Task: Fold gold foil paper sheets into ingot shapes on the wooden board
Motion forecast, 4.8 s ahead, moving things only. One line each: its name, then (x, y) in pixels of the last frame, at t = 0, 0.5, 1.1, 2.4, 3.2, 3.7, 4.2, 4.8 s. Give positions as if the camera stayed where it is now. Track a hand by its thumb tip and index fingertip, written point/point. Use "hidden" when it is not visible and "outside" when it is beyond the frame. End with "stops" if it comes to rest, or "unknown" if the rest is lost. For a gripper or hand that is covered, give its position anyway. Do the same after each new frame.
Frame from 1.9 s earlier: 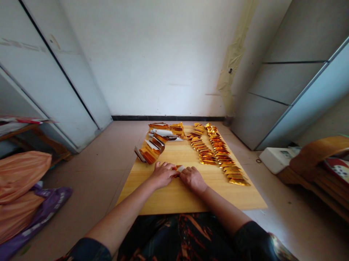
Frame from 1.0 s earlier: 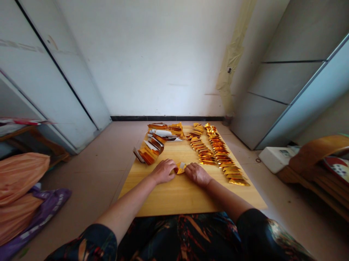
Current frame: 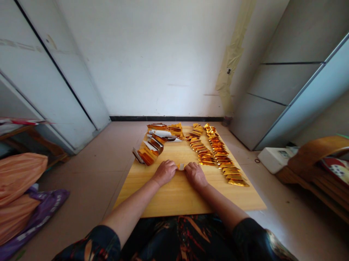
left hand: (175, 169)/(178, 170) (174, 166)/(179, 164) (175, 164)/(179, 161) (173, 167)/(179, 166) (177, 168)/(179, 169) (178, 167)/(178, 169) stops

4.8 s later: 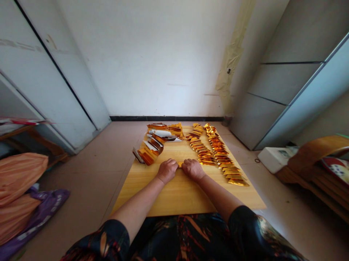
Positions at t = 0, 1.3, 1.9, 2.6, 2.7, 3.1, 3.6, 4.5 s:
left hand: (176, 166)/(176, 169) (176, 172)/(178, 172) (173, 173)/(178, 171) (170, 173)/(178, 171) (174, 172)/(177, 172) (177, 168)/(179, 170) (179, 167)/(179, 169) (177, 163)/(179, 165)
right hand: (183, 167)/(183, 169) (183, 173)/(181, 171) (189, 174)/(188, 175) (190, 173)/(189, 174) (190, 172)/(189, 174) (189, 170)/(189, 173) (189, 167)/(188, 168) (182, 162)/(182, 156)

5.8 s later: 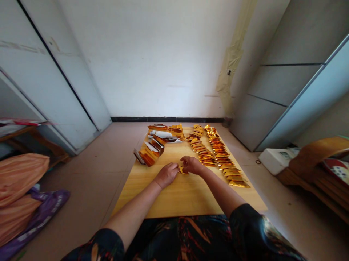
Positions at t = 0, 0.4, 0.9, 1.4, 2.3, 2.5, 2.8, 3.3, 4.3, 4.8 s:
right hand: (184, 170)/(180, 162) (185, 174)/(183, 171) (185, 167)/(184, 170) (184, 167)/(185, 169) (185, 166)/(185, 168) (185, 166)/(185, 168) (184, 167)/(185, 168) (184, 166)/(185, 168) (187, 166)/(185, 166) (183, 167)/(185, 165)

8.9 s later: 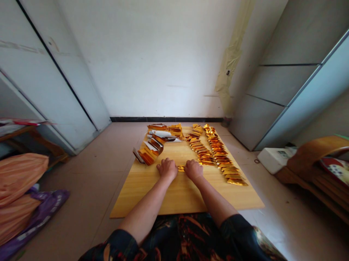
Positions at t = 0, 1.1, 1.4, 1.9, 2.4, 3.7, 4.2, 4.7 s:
folded gold foil paper: (181, 168) (182, 167) (182, 166) (183, 165) (183, 164) (207, 166) (207, 164) (207, 163)
left hand: (175, 165)/(175, 167) (178, 170)/(178, 168) (176, 172)/(183, 164) (178, 169)/(183, 163) (176, 169)/(182, 161) (173, 167)/(177, 165) stops
right hand: (188, 165)/(188, 165) (187, 168)/(186, 169) (186, 168)/(183, 165) (187, 169)/(184, 165) (188, 168)/(187, 166) (215, 168)/(213, 169) (216, 166)/(215, 168) (217, 165)/(215, 167)

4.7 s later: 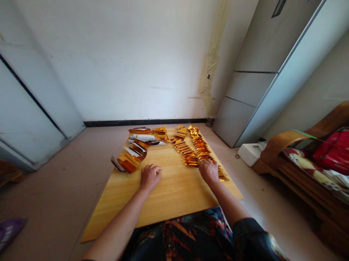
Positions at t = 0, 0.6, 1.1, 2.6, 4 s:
left hand: (157, 172)/(162, 170) (158, 173)/(162, 170) (161, 174)/(166, 168) (186, 174)/(188, 164) (136, 160)/(136, 161)
right hand: (201, 165)/(200, 168) (200, 164)/(200, 166) (200, 165)/(199, 166) (197, 162)/(196, 164) (167, 173)/(168, 175)

